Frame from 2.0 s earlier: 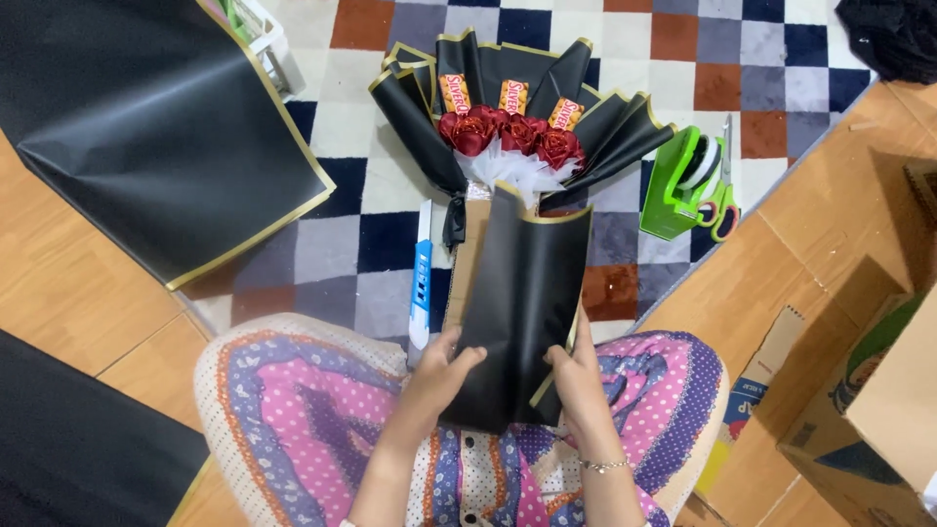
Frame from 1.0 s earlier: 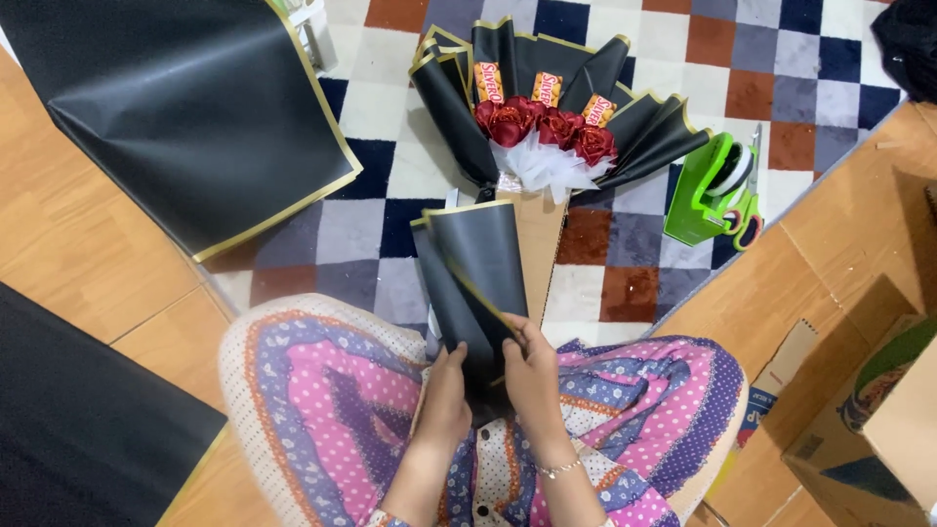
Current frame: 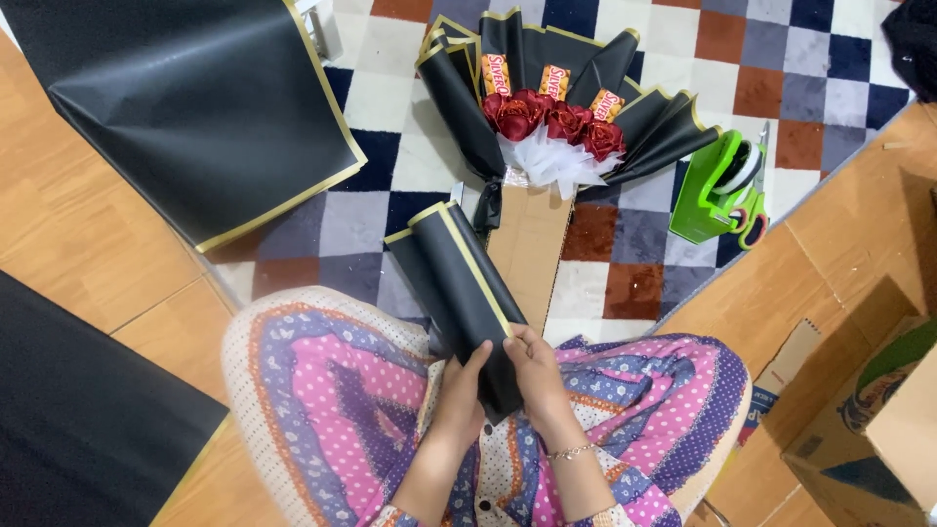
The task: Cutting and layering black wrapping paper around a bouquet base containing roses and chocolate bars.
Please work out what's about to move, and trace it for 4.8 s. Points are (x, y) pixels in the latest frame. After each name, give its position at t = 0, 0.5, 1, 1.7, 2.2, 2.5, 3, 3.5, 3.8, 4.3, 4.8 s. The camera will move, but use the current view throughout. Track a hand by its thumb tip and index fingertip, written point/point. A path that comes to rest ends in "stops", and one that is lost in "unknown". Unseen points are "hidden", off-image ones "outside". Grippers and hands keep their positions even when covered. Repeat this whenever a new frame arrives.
folded black wrapping paper with gold edge: (461, 300) (466, 300) (468, 304) (493, 336) (503, 328) (511, 324) (668, 270) (642, 209) (634, 211) (631, 211) (632, 200)
rose and chocolate bouquet on cardboard base: (549, 139) (549, 139) (549, 139) (549, 139) (549, 139) (549, 139) (549, 139) (549, 139) (547, 145) (554, 164) (553, 159)
left hand: (484, 348)/(493, 340) (480, 341)/(489, 335) (478, 341)/(489, 340) (484, 338)/(482, 331) (493, 308)/(496, 308) (501, 304)/(496, 299) (559, 252)/(536, 211) (514, 221)/(467, 207) (524, 201)/(477, 204) (554, 225)/(503, 228) (544, 211)/(493, 218)
right hand: (511, 343)/(497, 331) (512, 340)/(501, 331) (517, 351)/(518, 332) (529, 396)/(520, 381) (525, 398)/(518, 378) (534, 392)/(526, 381) (621, 312)/(624, 315) (594, 243)/(600, 241) (586, 244)/(591, 240) (580, 244)/(584, 242) (570, 231)/(577, 231)

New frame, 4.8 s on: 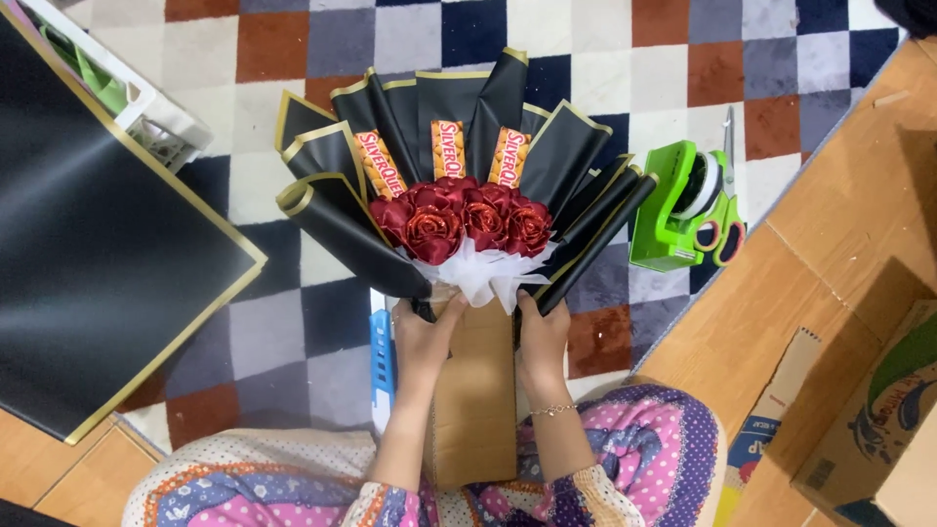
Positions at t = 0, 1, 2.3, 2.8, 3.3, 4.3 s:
folded black wrapping paper with gold edge: (589, 242) (581, 238) (582, 222) (590, 228) (583, 224) (568, 227)
rose and chocolate bouquet on cardboard base: (467, 244) (457, 245) (456, 246) (457, 249) (454, 240) (434, 246)
left hand: (477, 289)/(428, 286) (465, 288)/(420, 291) (461, 291)/(421, 292) (458, 292)/(420, 287) (460, 285)/(420, 282) (514, 291)/(491, 292)
right hand: (519, 292)/(529, 284) (537, 292)/(532, 298) (524, 296)/(519, 301) (520, 300)/(527, 298) (514, 299)/(521, 297) (511, 296)/(509, 300)

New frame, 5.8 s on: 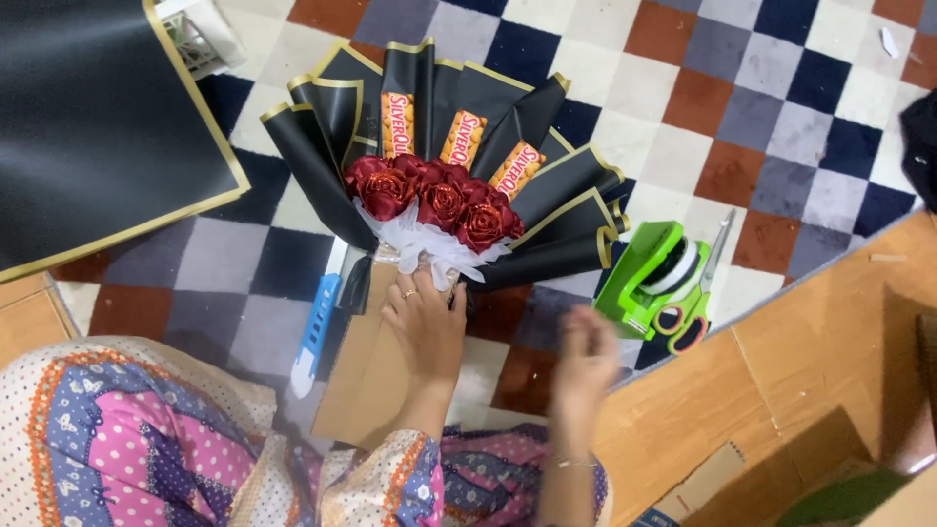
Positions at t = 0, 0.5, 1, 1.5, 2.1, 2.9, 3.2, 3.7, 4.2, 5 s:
left hand: (466, 283)/(431, 282) (459, 283)/(425, 278) (458, 284)/(425, 278) (457, 284)/(424, 279) (456, 288)/(422, 255) (445, 274)/(426, 257) (457, 282)/(425, 256) (454, 286)/(426, 257) (452, 287)/(425, 262) (446, 341)/(373, 275)
right hand: (570, 327)/(578, 311) (643, 293)/(675, 290) (648, 335)/(643, 353) (613, 344)/(615, 358) (454, 310)/(450, 312) (445, 273)/(466, 289) (462, 300)/(462, 292) (466, 297)/(467, 297) (472, 290)/(469, 295) (464, 291)/(471, 306)

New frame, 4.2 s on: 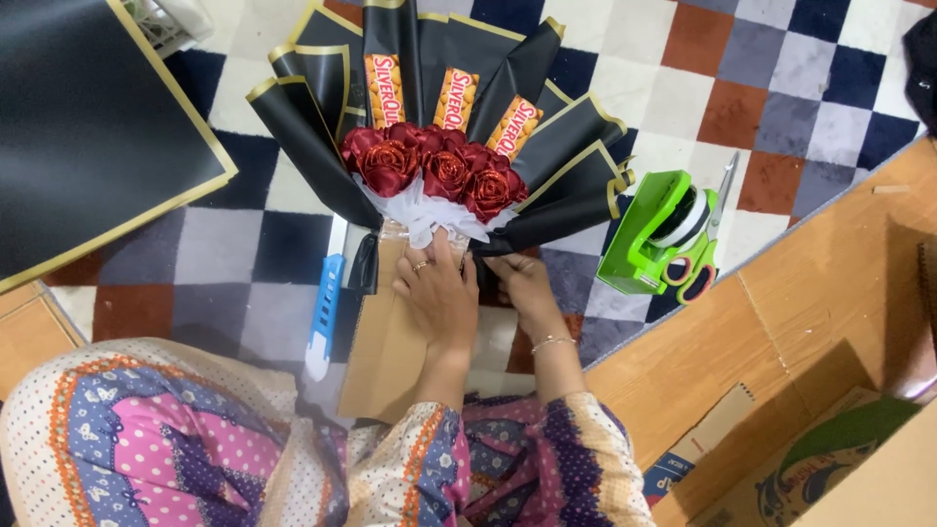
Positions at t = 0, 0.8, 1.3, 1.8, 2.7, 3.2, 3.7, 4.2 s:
folded black wrapping paper with gold edge: (561, 208) (563, 212) (546, 186) (536, 183) (534, 190) (559, 214) (574, 238) (568, 230)
left hand: (468, 257)/(442, 232) (466, 311)/(390, 249) (455, 304)/(381, 236) (457, 304)/(380, 234) (449, 304)/(375, 232) (456, 306)/(389, 240) (476, 286)/(467, 274) (474, 277)/(467, 270)

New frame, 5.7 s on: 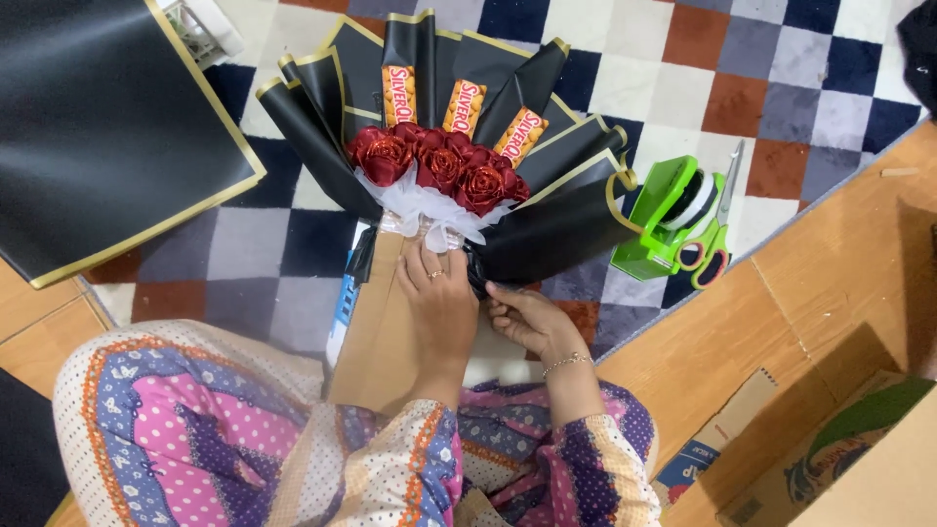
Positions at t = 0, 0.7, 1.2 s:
left hand: (458, 256)/(456, 260) (457, 273)/(457, 248) (457, 283)/(453, 252)
right hand: (484, 287)/(493, 293) (488, 289)/(494, 294) (504, 294)/(515, 298)

